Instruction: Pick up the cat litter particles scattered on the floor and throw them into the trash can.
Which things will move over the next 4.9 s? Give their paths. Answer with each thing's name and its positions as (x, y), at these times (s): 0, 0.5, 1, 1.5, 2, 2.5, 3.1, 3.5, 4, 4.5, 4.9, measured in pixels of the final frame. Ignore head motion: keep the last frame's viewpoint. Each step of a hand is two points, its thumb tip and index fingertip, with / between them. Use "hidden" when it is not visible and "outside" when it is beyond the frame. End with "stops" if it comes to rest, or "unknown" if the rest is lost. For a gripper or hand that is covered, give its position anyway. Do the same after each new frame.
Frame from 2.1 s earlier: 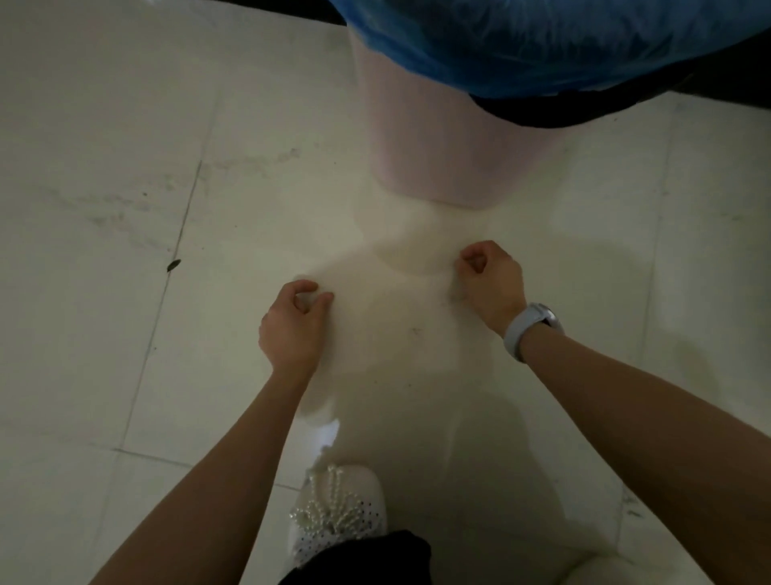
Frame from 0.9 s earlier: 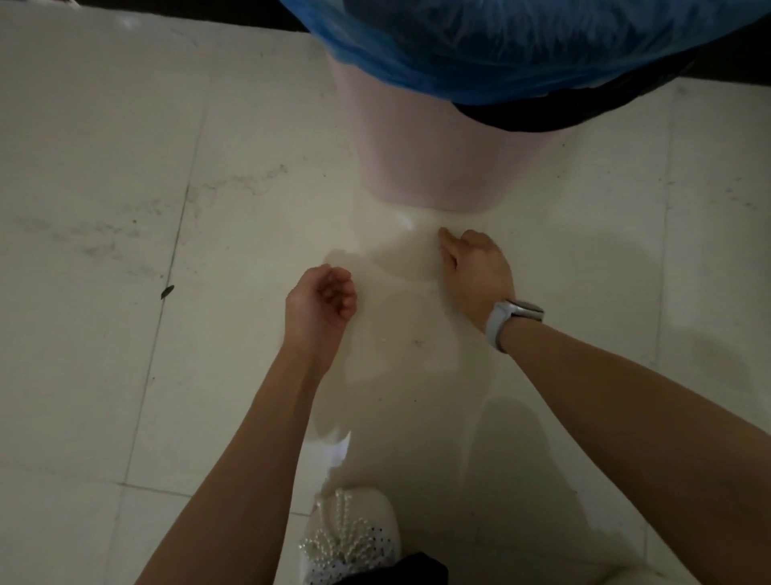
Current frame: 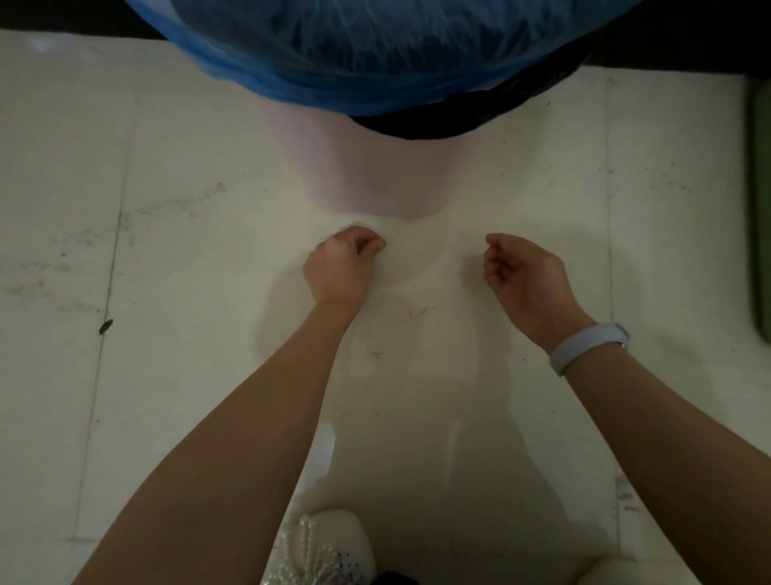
pinch of cat litter particles: (381, 241) (337, 253) (379, 242) (381, 243) (370, 251) (374, 245) (339, 300) (312, 329) (283, 359) (318, 398) (343, 415)
pinch of cat litter particles: (492, 242) (464, 277) (482, 242) (469, 225) (463, 231) (465, 225) (468, 278) (457, 293) (385, 327) (367, 330) (378, 375)
left hand: (377, 232)/(374, 232) (341, 254)/(351, 258) (378, 237)/(370, 228) (374, 234)/(373, 238) (368, 247)/(360, 241) (368, 239)/(366, 243) (344, 298)/(340, 309) (321, 323)/(322, 328) (302, 344)/(282, 372) (317, 397)/(315, 405) (343, 419)/(337, 407)
right hand: (495, 243)/(486, 243) (469, 275)/(470, 276) (479, 244)/(476, 245) (471, 223)/(467, 223) (471, 226)/(469, 228) (471, 220)/(466, 223) (464, 276)/(483, 279) (454, 298)/(447, 286) (386, 328)/(380, 327) (378, 327)/(372, 326) (372, 372)/(376, 383)

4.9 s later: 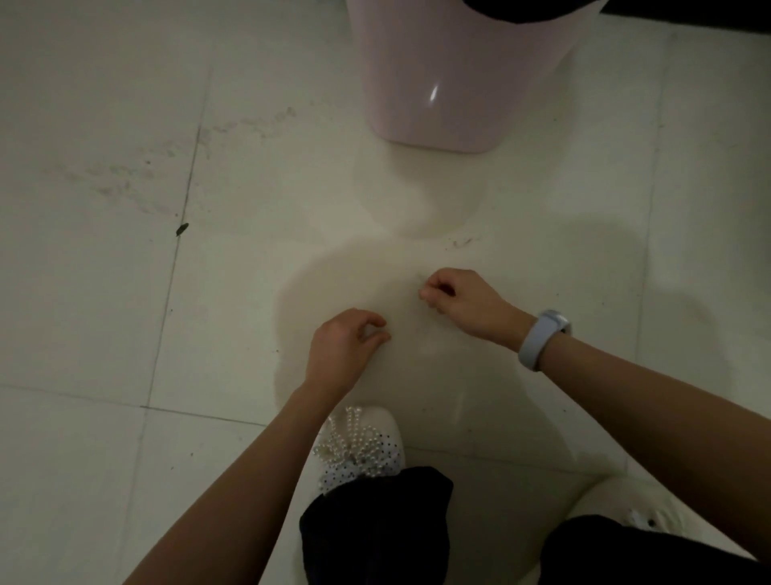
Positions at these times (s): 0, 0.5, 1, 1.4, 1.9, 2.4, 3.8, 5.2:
pinch of cat litter particles: (385, 329) (389, 330) (346, 280) (357, 281) (341, 300) (339, 295) (279, 352) (277, 348)
pinch of cat litter particles: (424, 291) (421, 331) (418, 312) (446, 288) (444, 312) (427, 335) (418, 299) (417, 300)
left hand: (385, 332)/(381, 322) (386, 330)/(381, 330) (347, 278)/(354, 284) (360, 273)/(362, 272) (340, 281)/(353, 290) (337, 287)/(351, 301) (277, 350)/(272, 348) (270, 347)/(273, 350)
right hand: (418, 287)/(421, 298) (424, 335)/(432, 337) (423, 317)/(419, 318) (443, 287)/(441, 293) (437, 307)/(447, 327) (427, 330)/(429, 326) (422, 297)/(412, 295) (424, 298)/(408, 297)

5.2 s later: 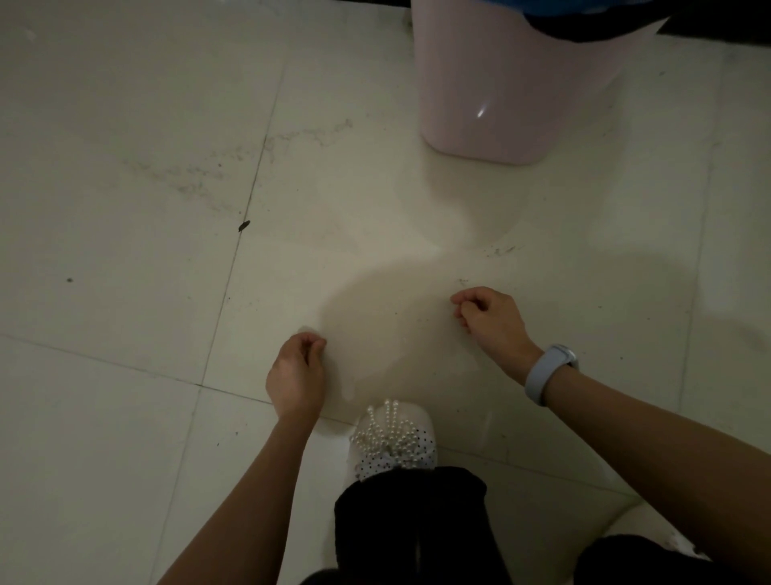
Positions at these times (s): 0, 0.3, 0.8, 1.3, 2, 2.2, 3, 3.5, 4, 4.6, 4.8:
pinch of cat litter particles: (320, 340) (335, 271) outside hidden hidden hidden hidden hidden hidden hidden hidden
pinch of cat litter particles: (457, 303) (460, 288) outside hidden hidden hidden hidden hidden hidden hidden hidden
pinch of cat litter particles: hidden hidden hidden hidden hidden hidden (681, 308) (675, 295) (691, 274) (633, 338) (622, 355)
pinch of cat litter particles: hidden hidden hidden hidden hidden hidden hidden hidden outside (717, 423) (715, 423)
left hand: (314, 338)/(316, 342) (333, 270)/(338, 274) outside outside outside (716, 315)/(680, 283) (682, 307)/(677, 302) (676, 291)/(667, 291) (681, 275)/(696, 268) (625, 338)/(635, 341) (622, 357)/(621, 348)
right hand: (463, 301)/(448, 299) (470, 284)/(450, 292) outside outside outside outside outside (746, 430)/(733, 426) outside (717, 428)/(719, 424) (721, 429)/(715, 432)

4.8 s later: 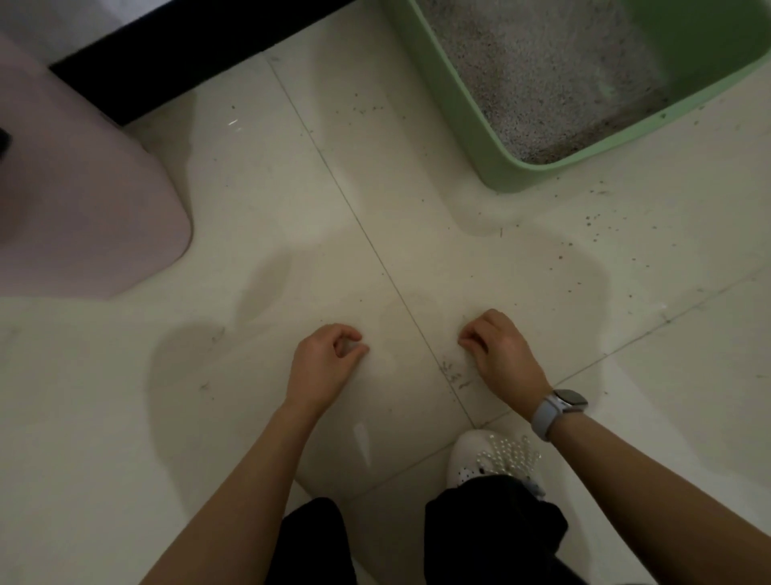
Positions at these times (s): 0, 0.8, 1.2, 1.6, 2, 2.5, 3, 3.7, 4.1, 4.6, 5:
pinch of cat litter particles: (363, 344) (355, 316) (315, 295) (348, 299) (361, 301) (349, 292) (283, 316) (320, 322) (280, 314) (211, 355) (202, 336)
pinch of cat litter particles: (461, 338) (466, 335) (425, 304) (397, 269) (382, 273) (390, 253) (363, 288) (359, 300) (340, 313) (336, 367) (329, 352)
left hand: (363, 345)/(358, 338) (352, 313)/(352, 323) (314, 296)/(322, 283) (344, 298)/(344, 298) (360, 299)/(352, 292) (344, 290)/(344, 294) (280, 315)/(286, 325) (316, 320)/(315, 320) (278, 313)/(286, 318) (213, 353)/(217, 349) (202, 332)/(217, 346)
right hand: (466, 340)/(468, 344) (471, 332)/(472, 339) (422, 306)/(420, 310) (393, 267)/(394, 272) (385, 271)/(387, 269) (388, 252)/(385, 260) (363, 289)/(362, 292) (362, 295)/(367, 299) (353, 315)/(332, 316) (337, 366)/(341, 365) (327, 348)/(331, 353)

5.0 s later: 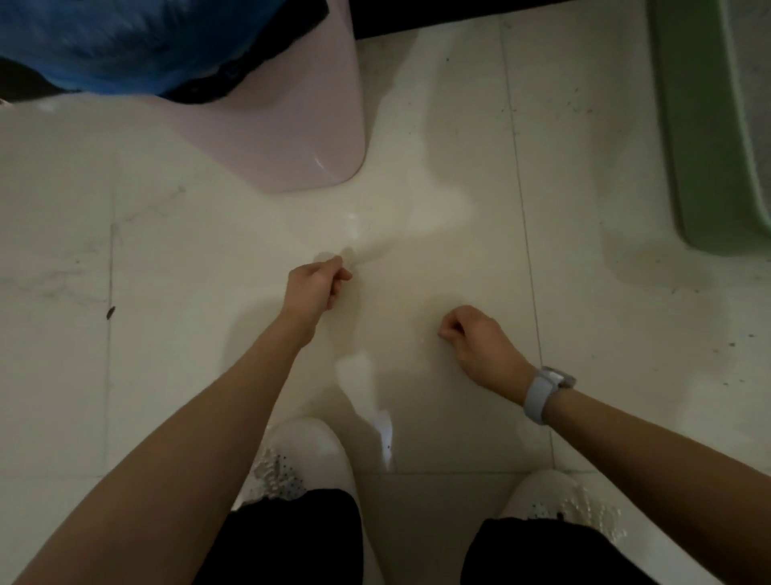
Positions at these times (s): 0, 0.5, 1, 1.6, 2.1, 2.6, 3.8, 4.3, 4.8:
pinch of cat litter particles: (340, 264) (336, 260) (313, 325) (320, 321) (304, 325) (262, 306) (278, 323) (287, 322) (294, 318)
pinch of cat litter particles: (442, 330) (359, 272) (378, 291) (351, 272) (343, 271) (337, 268) (339, 277) (334, 279) (361, 263)
left hand: (339, 260)/(349, 279) (335, 251)/(325, 273) (312, 326)/(304, 320) (317, 322)/(317, 324) (300, 324)/(298, 323) (256, 304)/(259, 317) (274, 324)/(273, 323) (282, 319)/(280, 317) (286, 311)/(288, 313)
right hand: (442, 326)/(442, 332) (355, 270)/(360, 286) (388, 290)/(373, 297) (351, 271)/(350, 270) (347, 269)/(345, 272) (335, 261)/(342, 259) (340, 271)/(345, 275) (341, 278)/(347, 282) (363, 256)/(368, 261)

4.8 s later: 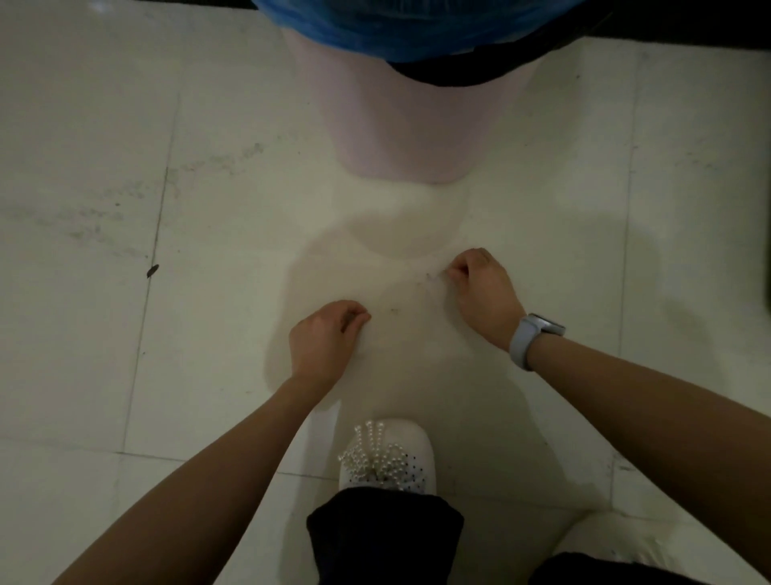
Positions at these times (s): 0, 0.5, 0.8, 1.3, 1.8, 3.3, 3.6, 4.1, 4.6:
pinch of cat litter particles: (367, 315) (348, 302) (341, 300) (361, 310) (421, 251) hidden hidden hidden hidden
pinch of cat litter particles: (449, 270) (427, 274) (426, 272) (433, 273) (511, 229) hidden hidden hidden hidden
left hand: (363, 307)/(359, 307) (343, 299)/(340, 302) (338, 297)/(335, 300) (356, 300)/(353, 301) (418, 242)/(414, 251) outside outside (688, 386)/(693, 346) (705, 389)/(689, 350)
right hand: (455, 264)/(457, 269) (431, 263)/(434, 268) (445, 301)/(440, 292) (443, 263)/(441, 267) (510, 219)/(508, 226) outside outside outside outside

